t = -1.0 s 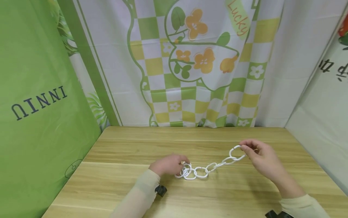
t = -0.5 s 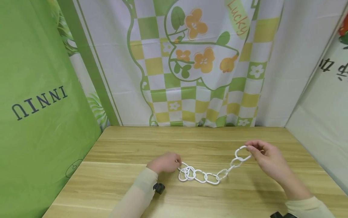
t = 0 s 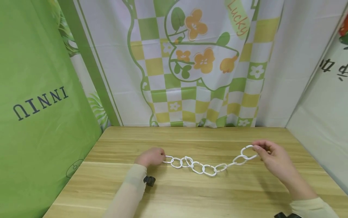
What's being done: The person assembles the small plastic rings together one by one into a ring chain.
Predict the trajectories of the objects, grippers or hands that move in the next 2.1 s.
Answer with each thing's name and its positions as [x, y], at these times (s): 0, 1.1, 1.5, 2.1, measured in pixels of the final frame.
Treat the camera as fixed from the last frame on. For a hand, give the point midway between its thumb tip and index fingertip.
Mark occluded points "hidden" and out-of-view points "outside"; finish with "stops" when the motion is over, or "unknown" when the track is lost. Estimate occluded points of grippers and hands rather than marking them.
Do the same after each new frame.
white plastic ring chain: [208, 169] [205, 156] stops
left hand: [167, 157] [155, 153] [156, 153] [164, 146]
right hand: [254, 145] [255, 152] [254, 155] [246, 145]

